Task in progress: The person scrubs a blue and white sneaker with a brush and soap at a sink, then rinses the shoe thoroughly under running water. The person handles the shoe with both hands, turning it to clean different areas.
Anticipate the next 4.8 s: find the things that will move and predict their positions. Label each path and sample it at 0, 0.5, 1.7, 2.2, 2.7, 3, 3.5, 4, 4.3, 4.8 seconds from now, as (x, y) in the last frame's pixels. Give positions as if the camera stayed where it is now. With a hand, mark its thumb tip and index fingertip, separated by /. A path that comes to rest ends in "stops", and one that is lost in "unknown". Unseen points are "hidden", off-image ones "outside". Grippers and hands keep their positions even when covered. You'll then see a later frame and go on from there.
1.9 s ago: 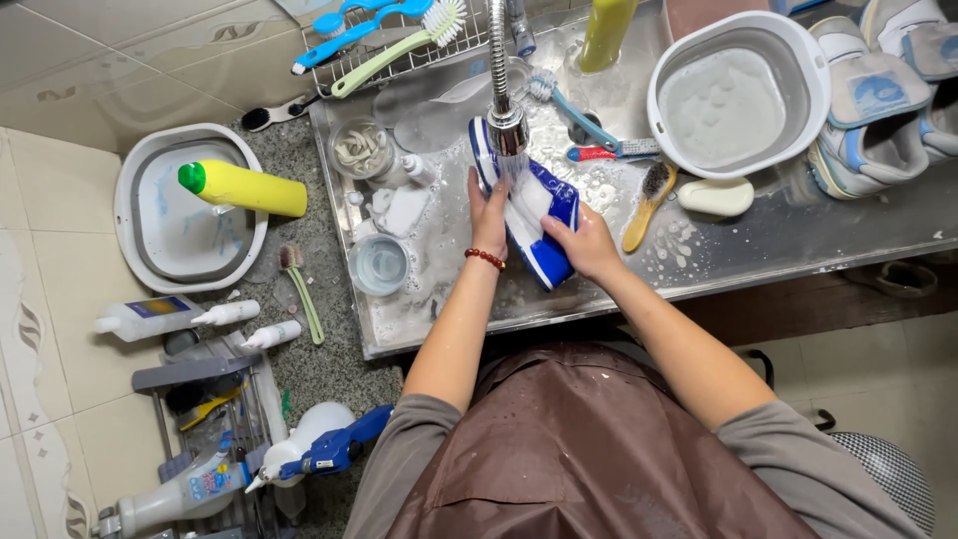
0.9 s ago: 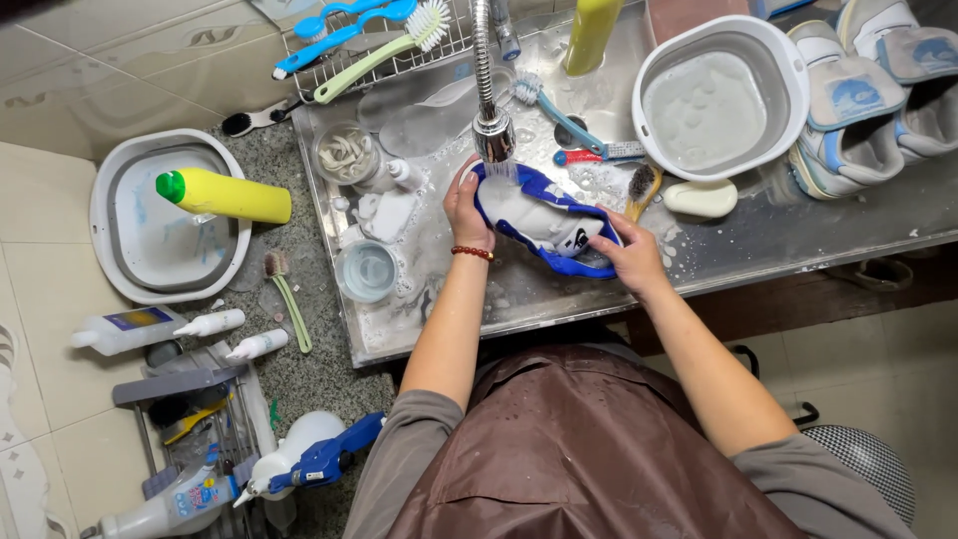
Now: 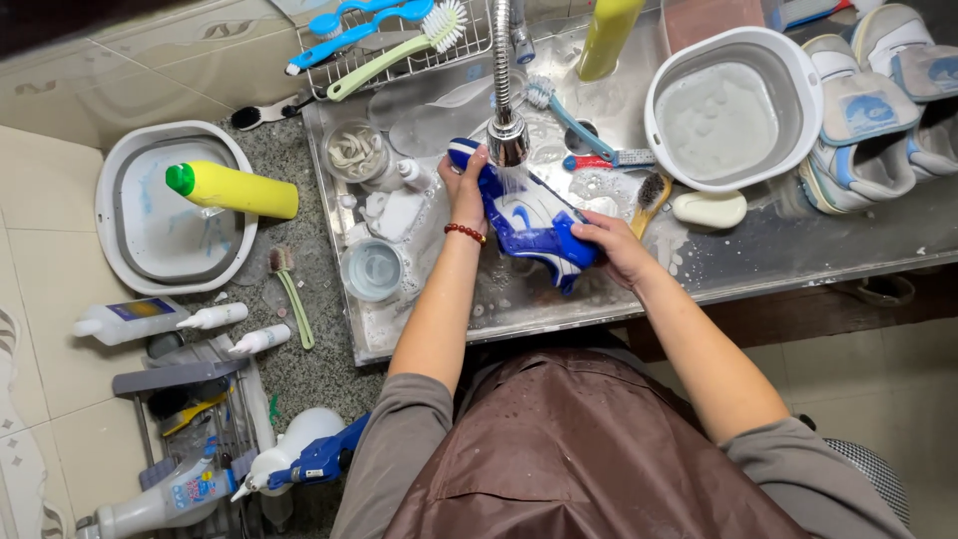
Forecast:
blue and white sneaker: (527, 214) (525, 187) (530, 167) (529, 193) (524, 186) (522, 181) (537, 187) (556, 211) (566, 220) (565, 229)
chrome flexible faucet sprayer: (507, 139) (507, 139) (507, 139) (502, 136) (495, 133) (511, 153) (524, 155) stops
left hand: (478, 149)/(454, 148) (524, 191)/(513, 170) (528, 197)/(502, 189) (514, 187)/(517, 189) (502, 181)/(518, 184) (512, 187)/(522, 182) (536, 208)/(538, 202) (528, 213)/(498, 188) (539, 196)/(526, 194) (529, 199)/(535, 190)
right hand: (576, 227)/(563, 215) (559, 222)/(565, 195) (537, 163)/(538, 146) (507, 170)/(489, 109) (500, 166)/(482, 106) (514, 184)/(497, 126) (544, 176)/(538, 169) (581, 199)/(559, 200) (599, 209)/(569, 208) (596, 208)/(565, 207)

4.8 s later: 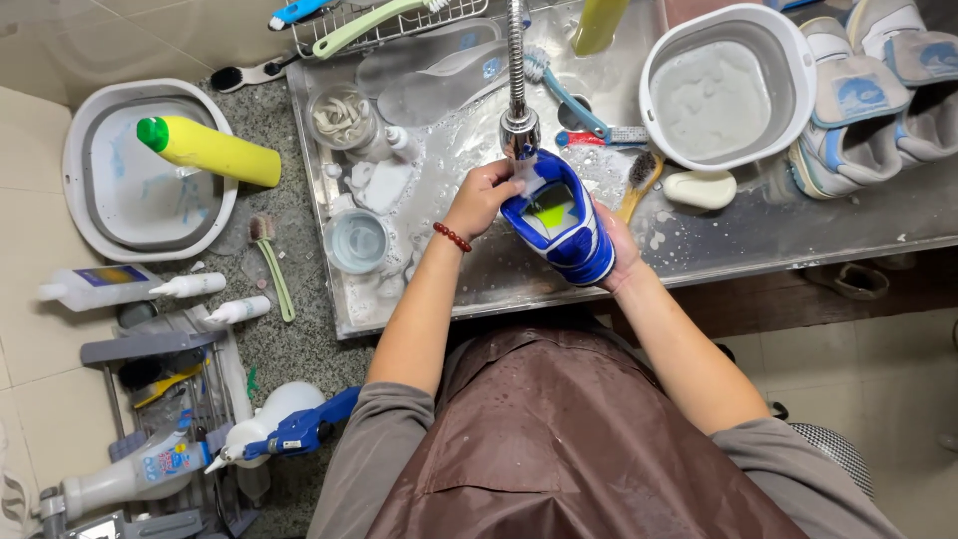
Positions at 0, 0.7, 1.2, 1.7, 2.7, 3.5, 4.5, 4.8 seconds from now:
blue and white sneaker: (557, 217) (551, 221) (552, 214) (553, 206) (554, 215) (497, 188) (478, 157) (492, 168)
left hand: (521, 186)/(527, 177) (533, 178)/(527, 172) (534, 173)/(527, 164) (532, 175)/(513, 163) (505, 163)/(491, 140) (431, 137)/(418, 133) (486, 176)/(439, 132) (485, 171)/(462, 160)
right hand: (588, 197)/(557, 196) (576, 194)/(547, 197) (579, 189)/(553, 189) (578, 177)/(548, 182) (591, 201)/(561, 205) (561, 215)/(546, 197) (507, 180)/(493, 180) (518, 192)/(507, 181)

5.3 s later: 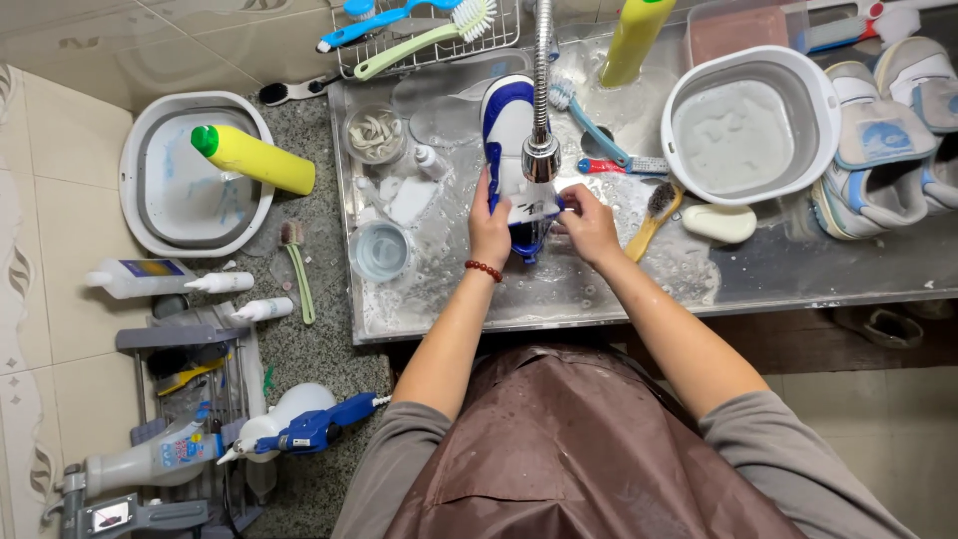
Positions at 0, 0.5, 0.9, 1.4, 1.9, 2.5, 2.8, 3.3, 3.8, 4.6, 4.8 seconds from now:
blue and white sneaker: (516, 165) (510, 160) (495, 164) (499, 163) (508, 155) (532, 144) (540, 130) (582, 157) (577, 156) (565, 181) (548, 188)
left hand: (509, 195)/(489, 163) (489, 204)/(478, 164) (488, 207)/(479, 188) (493, 213)/(487, 199) (497, 202)/(479, 189) (539, 203)/(522, 187) (532, 201)/(525, 200) (555, 213)/(551, 187) (546, 184)/(558, 175) (533, 202)/(526, 171) (538, 231)/(535, 195)
right hand: (562, 208)/(563, 198) (530, 194)/(547, 183) (539, 184)/(544, 182) (536, 196)/(541, 191) (541, 204)/(543, 197) (553, 197)/(563, 176) (549, 209)/(577, 198) (614, 172)/(578, 173) (600, 175)/(600, 196) (606, 172)/(573, 174) (588, 185)/(551, 195)

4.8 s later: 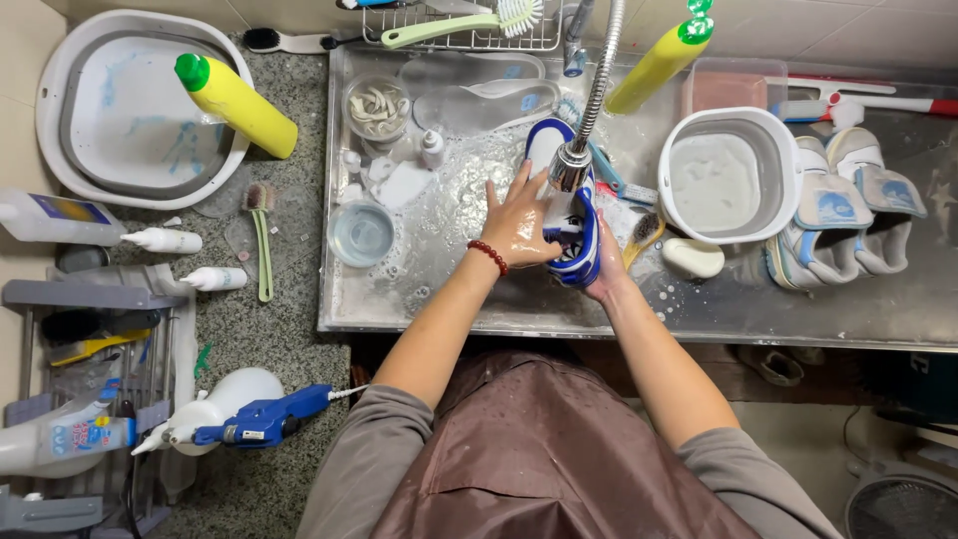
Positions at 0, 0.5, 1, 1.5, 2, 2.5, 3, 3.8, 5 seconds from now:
blue and white sneaker: (564, 202) (566, 226) (563, 233) (567, 225) (563, 225) (561, 226) (562, 225) (522, 185) (475, 181)
left hand: (553, 243)/(554, 207) (557, 201)/(553, 186) (574, 202)/(562, 200) (557, 213)/(551, 199) (542, 207)/(544, 189) (555, 206)/(546, 203) (545, 217)/(550, 187) (526, 178)/(481, 136) (437, 164)/(457, 151)
right hand: (601, 206)/(562, 209) (593, 227)/(551, 245) (586, 229)/(556, 238) (596, 219)/(565, 225) (597, 216)/(565, 220) (590, 213)/(560, 218) (592, 212)/(557, 225) (582, 206)/(564, 193) (542, 206)/(527, 198)

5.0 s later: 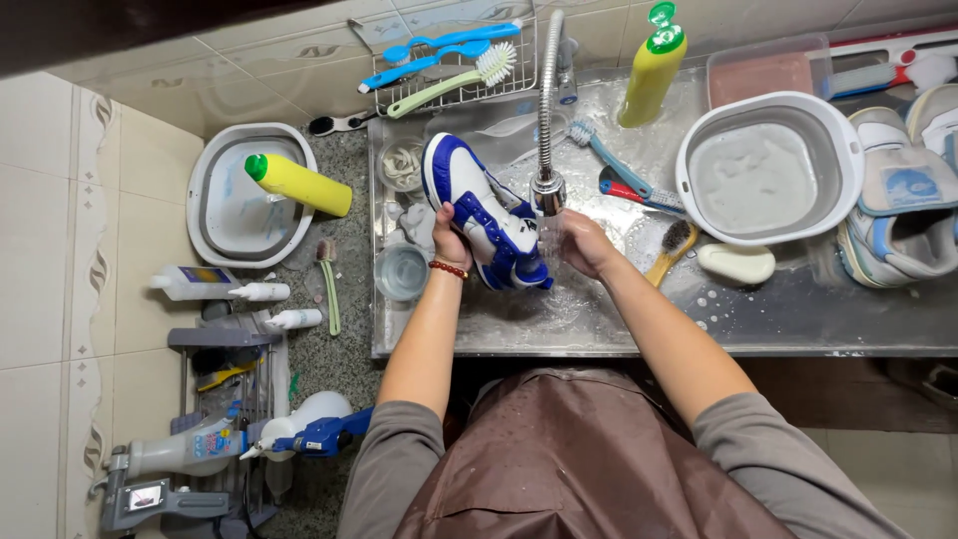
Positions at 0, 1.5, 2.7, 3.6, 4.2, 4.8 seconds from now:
blue and white sneaker: (482, 213) (531, 260) (510, 235) (539, 175) (537, 173) (569, 194)
left hand: (445, 203)/(467, 188) (492, 218)/(519, 216) (463, 206)/(496, 198) (555, 241)/(512, 204) (535, 234)/(513, 201) (566, 243)/(556, 234)
right hand: (545, 227)/(532, 221) (554, 223)/(556, 222) (539, 234)/(539, 232) (567, 222)/(568, 224) (541, 249)/(536, 242) (588, 231)/(592, 191)

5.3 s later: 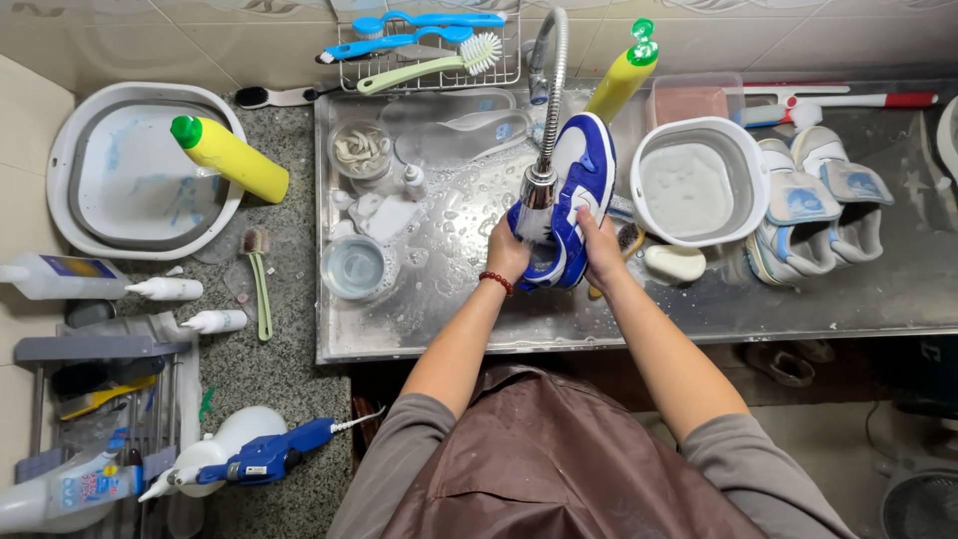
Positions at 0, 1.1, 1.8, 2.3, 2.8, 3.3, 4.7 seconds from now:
blue and white sneaker: (572, 202) (583, 214) (537, 223) (561, 236) (574, 213) (563, 210) (520, 166)
left hand: (530, 233)/(526, 210) (527, 226)/(547, 216) (516, 225)/(514, 223) (542, 234)/(539, 222) (536, 247)/(529, 247) (540, 244)/(542, 266) (500, 240)/(470, 216)
right hand: (581, 209)/(573, 201) (584, 203)/(589, 198) (561, 260)/(548, 239) (571, 273)/(557, 254) (582, 244)/(574, 225) (582, 238)/(575, 219) (500, 242)/(499, 250)

